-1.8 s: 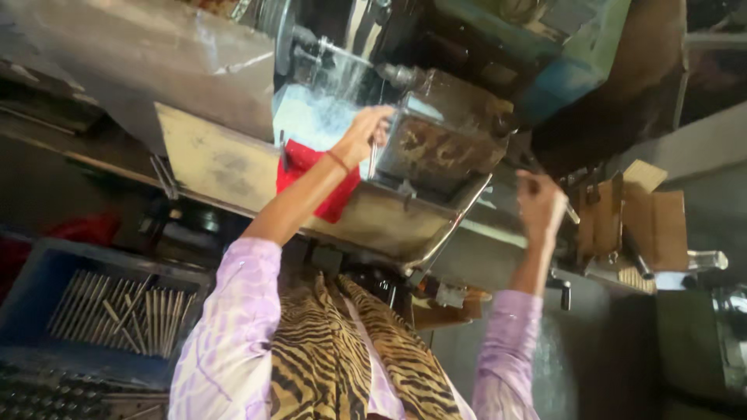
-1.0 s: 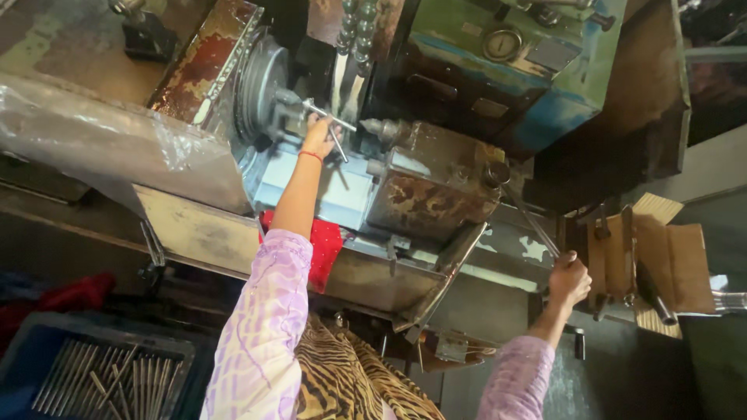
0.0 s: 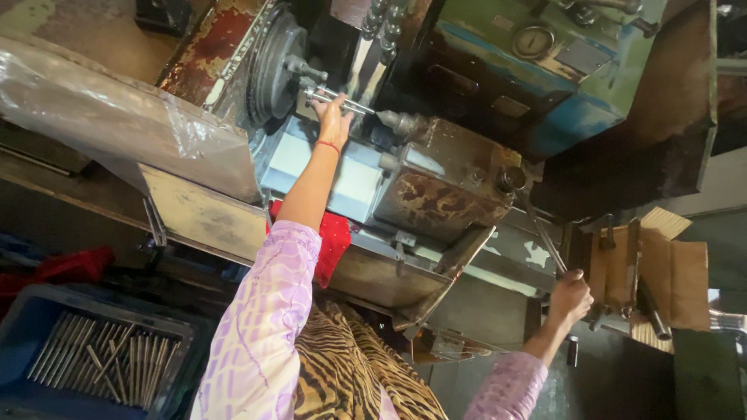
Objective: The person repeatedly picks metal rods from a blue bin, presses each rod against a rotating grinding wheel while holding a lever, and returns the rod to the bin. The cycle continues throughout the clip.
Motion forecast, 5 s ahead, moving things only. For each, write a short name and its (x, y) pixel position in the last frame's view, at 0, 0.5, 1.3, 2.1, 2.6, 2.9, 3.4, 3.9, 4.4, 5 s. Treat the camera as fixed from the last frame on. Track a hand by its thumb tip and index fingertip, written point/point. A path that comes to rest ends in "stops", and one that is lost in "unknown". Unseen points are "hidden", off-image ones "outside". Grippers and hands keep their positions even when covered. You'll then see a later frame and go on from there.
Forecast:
steel rod: (333, 103) (336, 104) (256, 220) (85, 362) (71, 408) (59, 418) (58, 419) (142, 378) hidden hidden
metal drive dog clamp with screw: (310, 94) (309, 94) (263, 211) (100, 345) (97, 378) (84, 388) (79, 394) (152, 343) (222, 364) (150, 394)
left hand: (346, 84)/(320, 72) (344, 82)/(320, 72) (279, 220)/(277, 225) (128, 328)/(128, 347) (116, 356)/(109, 385) (105, 363)/(109, 385) (101, 360)/(111, 378) (178, 346)/(174, 338) outside (159, 398)/(151, 377)
right hand: (578, 265)/(578, 272) (562, 271)/(576, 271) (444, 348)/(456, 336) (193, 320)/(187, 333) (164, 344)/(165, 358) (150, 353)/(148, 369) (130, 371)/(129, 363) (194, 343)/(203, 328) (253, 364)/(258, 351) (189, 392)/(189, 380)

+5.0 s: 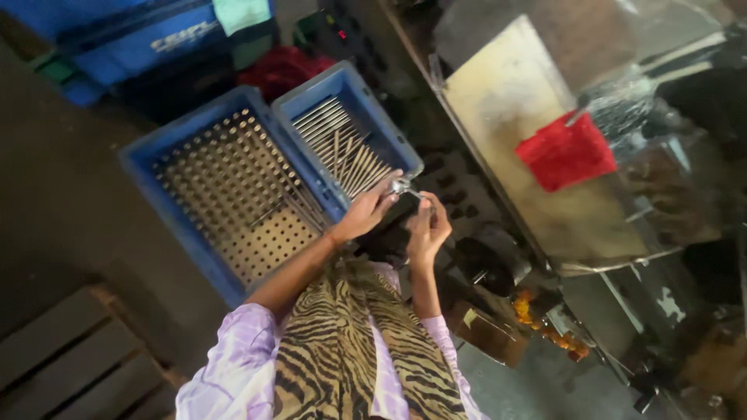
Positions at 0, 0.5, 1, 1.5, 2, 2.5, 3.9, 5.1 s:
long metal tailstock lever: (745, 284) (745, 284) (745, 284) (745, 284) (745, 284) (745, 284) (745, 284) (707, 287)
steel rod: (388, 196) (395, 217) (370, 226) (399, 223) (391, 240) (395, 227) (528, 162) (602, 116)
metal drive dog clamp with screw: (400, 187) (406, 215) (407, 195) (414, 208) (420, 214) (415, 212) (561, 136) hidden
left hand: (393, 196)/(396, 178) (411, 229)/(417, 206) (420, 204)/(413, 203) (434, 221)/(426, 215) (434, 221)/(427, 220) (432, 220)/(423, 220) (571, 142)/(564, 142) (641, 76)/(630, 74)
right hand: (426, 203)/(423, 197) (432, 215)/(422, 217) (422, 219)/(428, 220) (433, 232)/(434, 231) (434, 258)/(445, 265) (429, 253)/(435, 262) (670, 250)/(663, 259) outside/(720, 332)

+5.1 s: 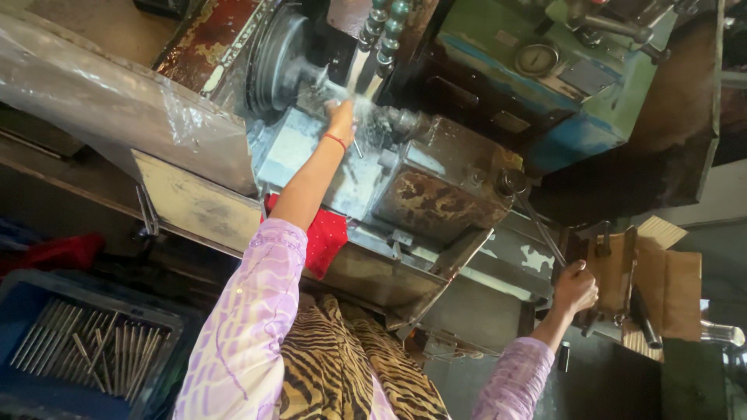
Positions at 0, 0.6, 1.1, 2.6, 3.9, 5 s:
steel rod: (350, 99) (348, 97) (346, 97) (351, 108) (344, 105) (322, 136)
steel rod: (353, 138) (353, 138) (351, 135) (361, 107) (350, 99) (353, 96)
metal drive dog clamp with screw: hidden hidden hidden (338, 88) (324, 81) hidden
metal drive dog clamp with screw: (322, 82) (323, 83) (325, 88) (327, 91) hidden (310, 97)
left hand: (356, 86)/(349, 86) (352, 88)/(344, 82) (351, 88)/(343, 80) (359, 80)/(344, 74) (358, 80)/(326, 67) (332, 107)/(332, 112)
right hand: (585, 253)/(575, 271) (584, 254)/(577, 270) (587, 254)/(576, 270) (588, 255)/(577, 270) (589, 255)/(575, 270) (440, 352)/(426, 353)

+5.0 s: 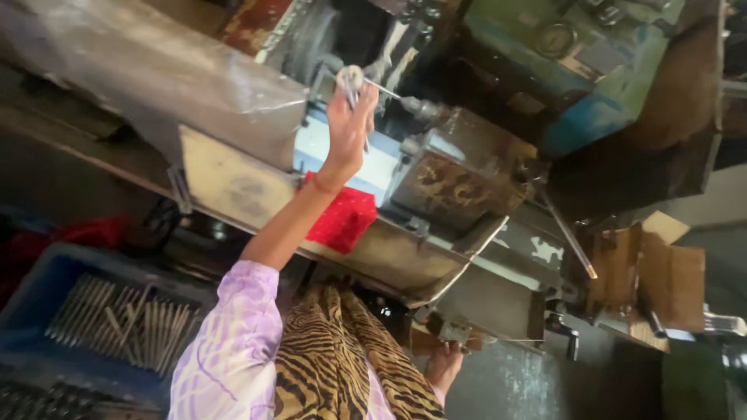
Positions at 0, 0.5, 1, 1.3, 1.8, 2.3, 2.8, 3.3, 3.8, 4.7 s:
steel rod: (358, 117) (215, 234) (193, 288) (169, 316) (160, 349) (172, 332) (150, 349) (157, 303) (189, 308) (120, 346)
metal drive dog clamp with screw: (350, 79) (215, 230) (169, 285) (140, 311) (117, 352) (126, 332) (123, 347) (108, 315) (190, 303) (124, 339)
small metal snap gauge: (419, 228) (444, 225) (240, 282) (192, 314) (197, 335) (184, 360) (171, 369) (285, 331) (431, 252) (385, 304)
left hand: (369, 89)/(368, 95) (233, 218)/(237, 229) (150, 271)/(152, 253) (137, 310)/(144, 293) (108, 338)/(103, 328) (112, 309)/(111, 325) (146, 337)/(133, 337) (103, 295)/(106, 309) (209, 305)/(189, 303) (143, 325)/(138, 352)
right hand: (453, 338)/(440, 339) (433, 221)/(452, 225) (243, 285)/(247, 278) (178, 312)/(196, 312) (194, 316)/(209, 324) (209, 326)/(213, 335) (190, 328)/(203, 336) (329, 289)/(319, 288) (442, 208)/(452, 219) (186, 321)/(183, 334)

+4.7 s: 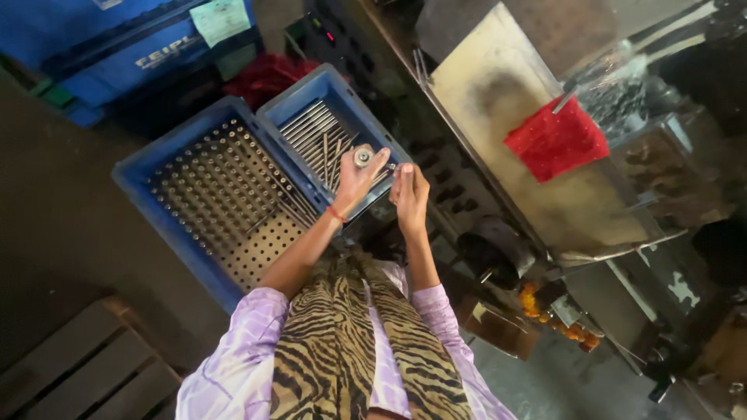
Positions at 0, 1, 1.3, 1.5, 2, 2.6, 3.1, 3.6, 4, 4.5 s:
steel rod: (363, 157) (385, 150) (377, 181) hidden hidden hidden hidden hidden hidden hidden
steel rod: hidden hidden hidden hidden (291, 217) (377, 206) (391, 212) (379, 221) (381, 221) (424, 204)
metal drive dog clamp with screw: (364, 155) (387, 144) (460, 138) (455, 182) (438, 202) (397, 178) (404, 211) (412, 183) (421, 189) (437, 192)
left hand: (386, 151)/(370, 169) (400, 152)/(394, 155) (389, 181)/(385, 166) (340, 190)/(341, 190) (290, 191)/(290, 196) (397, 188)/(403, 169) (408, 225)/(410, 203) (427, 187)/(420, 190) (434, 197)/(428, 201) (461, 207)/(451, 198)
right hand: (410, 166)/(396, 176) (414, 154)/(413, 150) (476, 166)/(475, 161) (474, 201)/(472, 199) (454, 218)/(453, 215) (423, 193)/(421, 187) (437, 204)/(429, 232) (439, 207)/(441, 210) (435, 214)/(448, 219) (455, 216)/(459, 215)

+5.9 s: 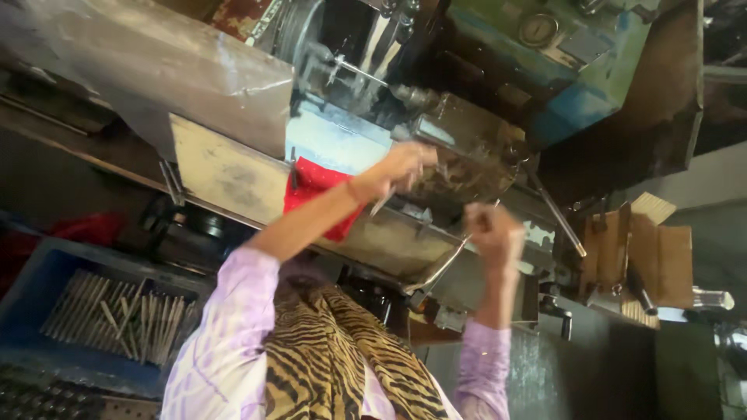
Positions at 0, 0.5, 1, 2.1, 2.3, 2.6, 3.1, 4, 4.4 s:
steel rod: (363, 73) (368, 72) (363, 78) (357, 75) (360, 61) (360, 96) (224, 217) (70, 352) (60, 339)
steel rod: (388, 195) (367, 111) (370, 107) (366, 77) (372, 78) (372, 78) (372, 78) hidden hidden
metal drive dog clamp with screw: (337, 63) (337, 63) (345, 66) (327, 70) (336, 46) (350, 66) (239, 208) (128, 308) (116, 296)
metal drive dog clamp with screw: hidden (357, 79) hidden (340, 64) hidden hidden hidden hidden hidden
left hand: (426, 155)/(428, 156) (376, 69)/(365, 58) (375, 71)/(361, 63) (362, 59)/(338, 52) (356, 30)/(341, 30) (370, 69)/(370, 82) (257, 205)/(236, 207) (125, 302)/(116, 326) (114, 289)/(128, 303)
right hand: (476, 213)/(479, 216) (583, 221)/(576, 242) (591, 226)/(582, 240) (568, 248)/(580, 248) (533, 289)/(537, 292) (454, 319)/(450, 317) (391, 283)/(387, 283) (164, 282)/(158, 290) (136, 297)/(143, 285)

